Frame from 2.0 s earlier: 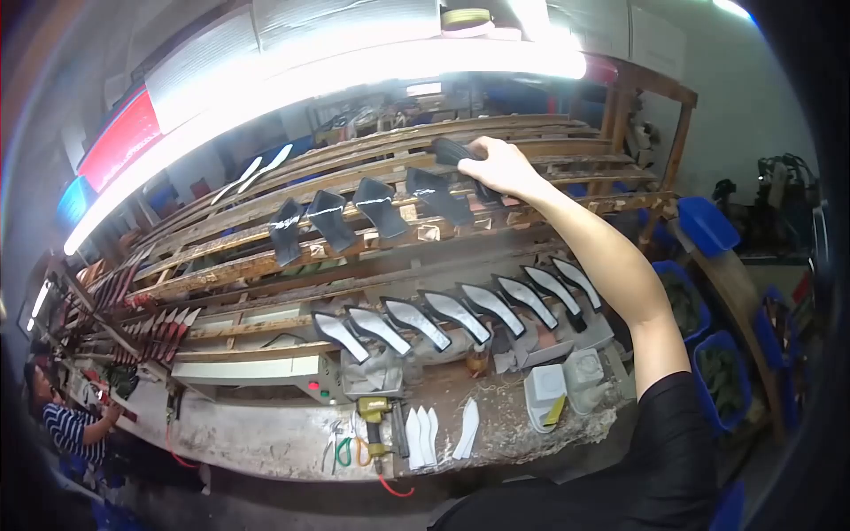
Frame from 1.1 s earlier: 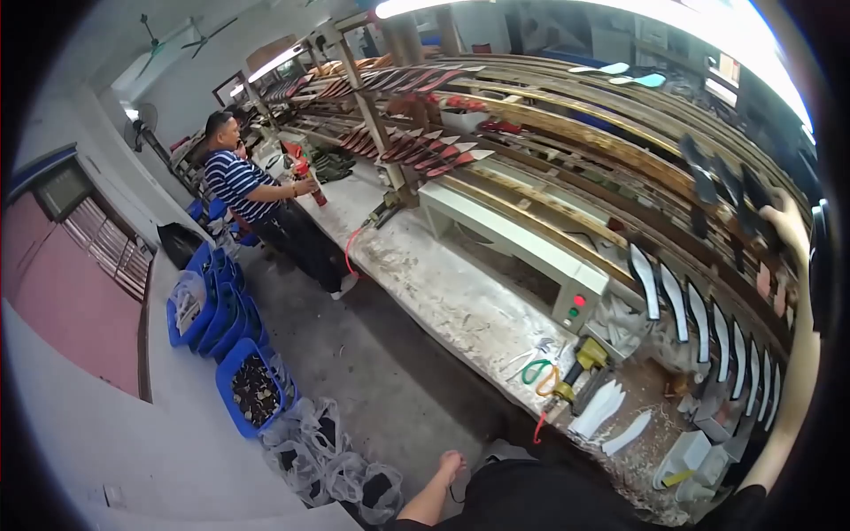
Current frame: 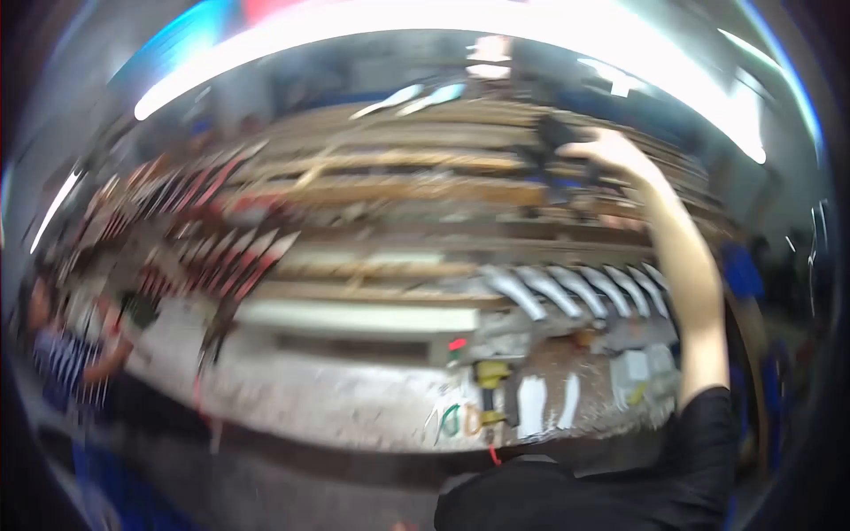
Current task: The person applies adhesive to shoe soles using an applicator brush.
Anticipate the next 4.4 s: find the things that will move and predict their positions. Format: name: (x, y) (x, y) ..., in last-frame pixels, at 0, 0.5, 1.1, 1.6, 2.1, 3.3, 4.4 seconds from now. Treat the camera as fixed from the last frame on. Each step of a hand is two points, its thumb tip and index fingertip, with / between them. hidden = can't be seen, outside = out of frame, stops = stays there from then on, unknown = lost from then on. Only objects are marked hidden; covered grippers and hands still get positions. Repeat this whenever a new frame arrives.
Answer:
stack of black soles: (563, 143) (549, 175) (520, 377) (654, 347) (672, 363) (646, 391) (624, 412)
left hand: (388, 515)/(388, 513) (398, 486)/(392, 481) (558, 397)/(545, 369) (670, 378)/(646, 350) (682, 398)/(665, 362) (663, 416)/(648, 396) (639, 424)/(608, 402)
right hand: (563, 157)/(577, 140) (556, 186)/(569, 154) (546, 416)/(557, 359) (682, 374)/(668, 320) (683, 388)/(673, 343) (666, 378)/(656, 362) (645, 387)/(640, 385)

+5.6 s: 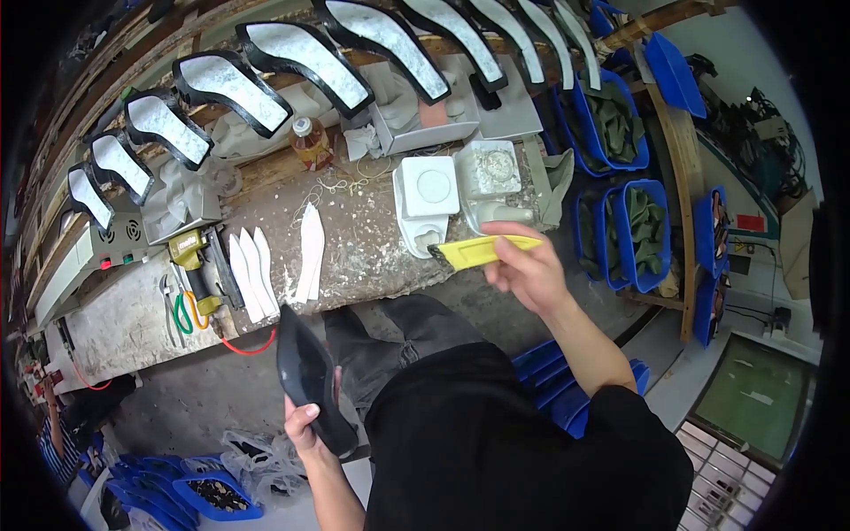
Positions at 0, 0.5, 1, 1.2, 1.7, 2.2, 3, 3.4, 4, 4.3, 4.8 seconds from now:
stack of black soles: (312, 378) (277, 375) (169, 393) (148, 392) (147, 410) (145, 403) (138, 398) (140, 385) (119, 376) (100, 368) (95, 364)
yellow applicator brush: (481, 250) (264, 440) (131, 466) (106, 454) (75, 362) (85, 382) (125, 439) (108, 475) (118, 454) (132, 469) (132, 497)
left hand: (319, 408)/(302, 348) (302, 451)/(277, 349) (207, 471)/(166, 369) (186, 470)/(142, 374) (178, 480)/(136, 380) (175, 475)/(139, 373) (175, 473)/(131, 375) (173, 463)/(129, 348) (99, 383)/(96, 327) (86, 365)/(73, 331) (75, 349)/(66, 318)
right hand: (490, 247)/(474, 236) (345, 399)/(303, 405) (172, 428)/(127, 434) (150, 446)/(116, 450) (85, 352)/(72, 328) (106, 383)/(93, 358) (139, 407)/(106, 389) (145, 469)/(117, 472) (166, 485)/(138, 489) (174, 503)/(156, 503) (144, 498)/(133, 488)

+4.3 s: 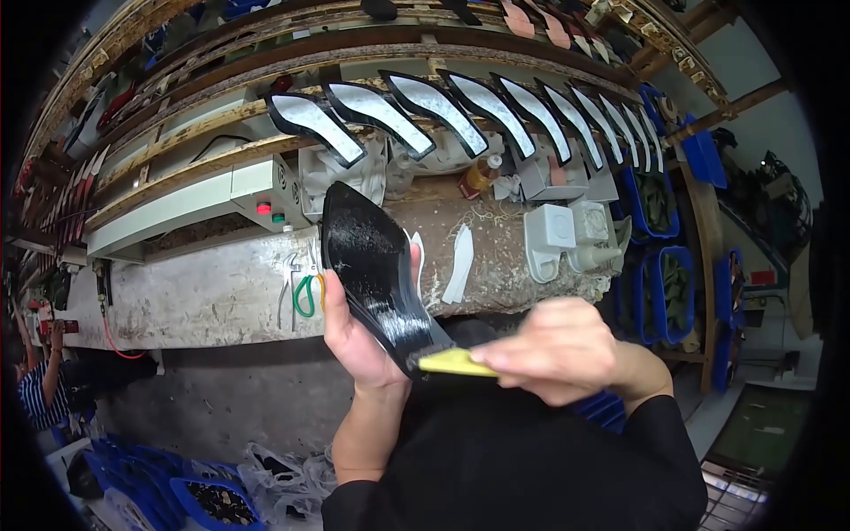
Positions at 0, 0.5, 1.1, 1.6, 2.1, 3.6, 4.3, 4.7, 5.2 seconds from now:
stack of black soles: (376, 279) (371, 273) (398, 284) (406, 266) (405, 262) (442, 228) (451, 208) (442, 225) (419, 244)
yellow applicator brush: (460, 362) (483, 380) (465, 296) (500, 256) (484, 213) (577, 182) (555, 164) (561, 117) (517, 133)
left hand: (330, 277)/(349, 232) (319, 255)/(356, 214) (333, 272)/(384, 222) (348, 266)/(399, 205) (337, 276)/(380, 220) (371, 225)/(413, 172) (409, 260)/(445, 183) (390, 283)/(425, 199) (368, 290)/(401, 218)
right hand: (496, 395)/(487, 394) (504, 374)/(490, 367) (479, 318)/(466, 309) (533, 248)/(515, 229) (507, 228)/(487, 219) (585, 186)/(571, 169) (570, 164)/(550, 147) (574, 128)/(558, 109) (535, 132)/(518, 117)

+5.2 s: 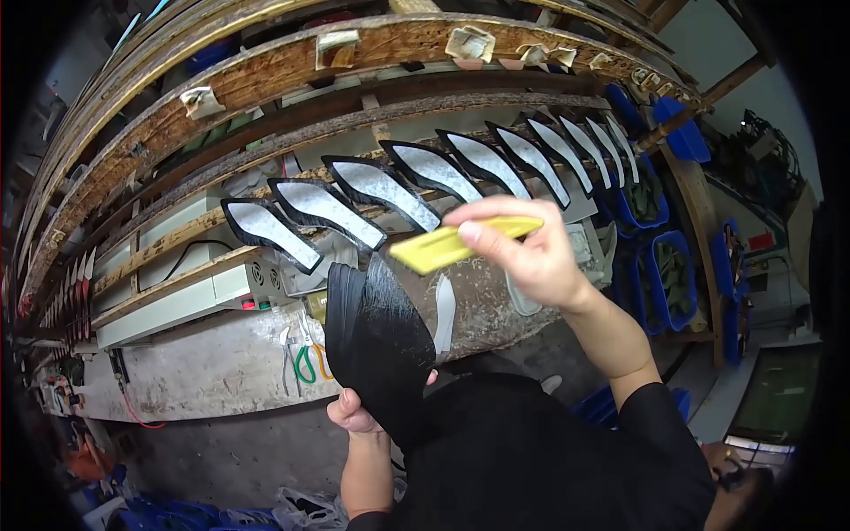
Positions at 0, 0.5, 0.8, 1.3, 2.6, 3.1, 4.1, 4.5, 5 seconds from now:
stack of black soles: (380, 352) (295, 409) (295, 405) (325, 384) (383, 393) (538, 349) (605, 275) (694, 215) (699, 107)
yellow applicator brush: (452, 244) (413, 321) (394, 320) (427, 369) (495, 378) (643, 297) (686, 304) (690, 283) (718, 172)
single black sole: hidden hidden hidden hidden hidden hidden (567, 265) (645, 199) (688, 106)
white sole pad: hidden (395, 328) (391, 335) (386, 403) (419, 421) (551, 360) (581, 259) (658, 197) (692, 105)
left hand: (342, 401)/(359, 329) (277, 435)/(278, 388) (274, 438)/(270, 395) (311, 418)/(314, 372) (375, 451)/(384, 358) (530, 398)/(538, 320) (596, 258)/(596, 217) (699, 212)/(691, 176) (709, 83)/(696, 78)
right hand: (471, 237)/(451, 224) (413, 318)/(409, 313) (398, 321)/(396, 318) (430, 350)/(412, 343) (510, 374)/(490, 359) (651, 299)/(649, 288) (673, 305)/(672, 280) (677, 280)/(685, 247) (711, 160)/(723, 155)

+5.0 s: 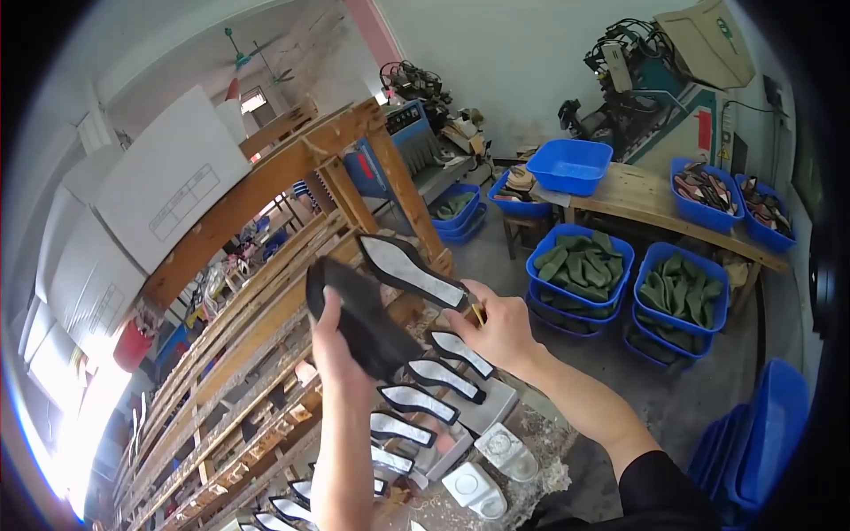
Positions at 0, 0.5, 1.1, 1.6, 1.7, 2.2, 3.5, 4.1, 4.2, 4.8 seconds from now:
stack of black soles: (364, 321) (361, 525) outside outside outside outside outside outside outside outside
yellow applicator brush: (477, 313) (491, 456) (492, 503) (473, 508) (452, 522) outside outside outside outside outside
left hand: (332, 299)/(344, 289) outside/(340, 501) outside outside outside outside outside outside outside outside
right hand: (453, 321)/(466, 286) (479, 441)/(473, 432) (495, 499)/(493, 496) (476, 506)/(467, 504) (458, 523)/(446, 519) outside outside outside outside outside

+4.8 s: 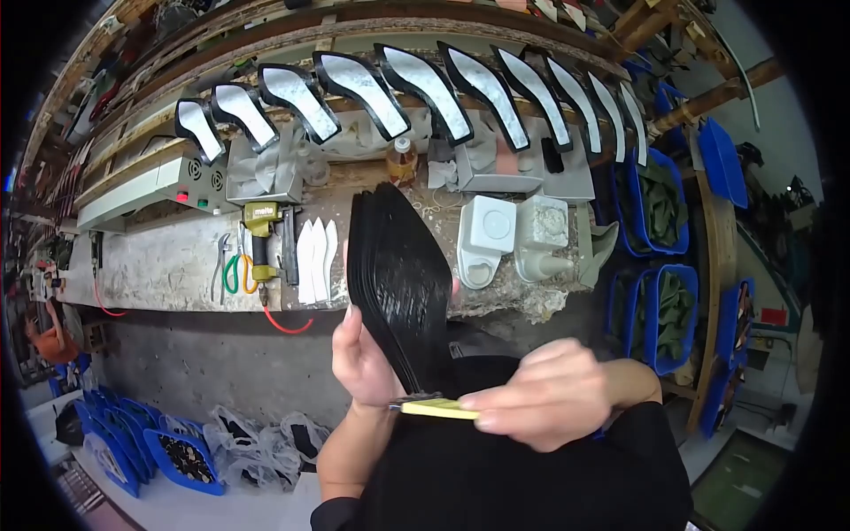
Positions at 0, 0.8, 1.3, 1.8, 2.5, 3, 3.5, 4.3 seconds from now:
stack of black soles: (401, 289) (339, 281) (283, 305) (246, 301) (216, 295) (214, 294) (236, 296) (219, 333)
yellow applicator brush: (441, 409) (432, 382) (327, 433) (179, 285) (176, 336) (178, 291) (203, 390) (321, 259)
left hand: (355, 304)/(380, 240) (287, 269)/(308, 224) (232, 311)/(255, 253) (201, 293)/(223, 244) (187, 298)/(206, 255) (187, 295)/(206, 253) (209, 302)/(221, 268) (194, 338)/(208, 302)
right hand: (491, 374)/(473, 380) (474, 391)/(471, 383) (370, 436)/(359, 431) (219, 296)/(202, 305) (194, 316)/(171, 311) (191, 308)/(176, 284) (232, 388)/(213, 381) (328, 257)/(329, 251)

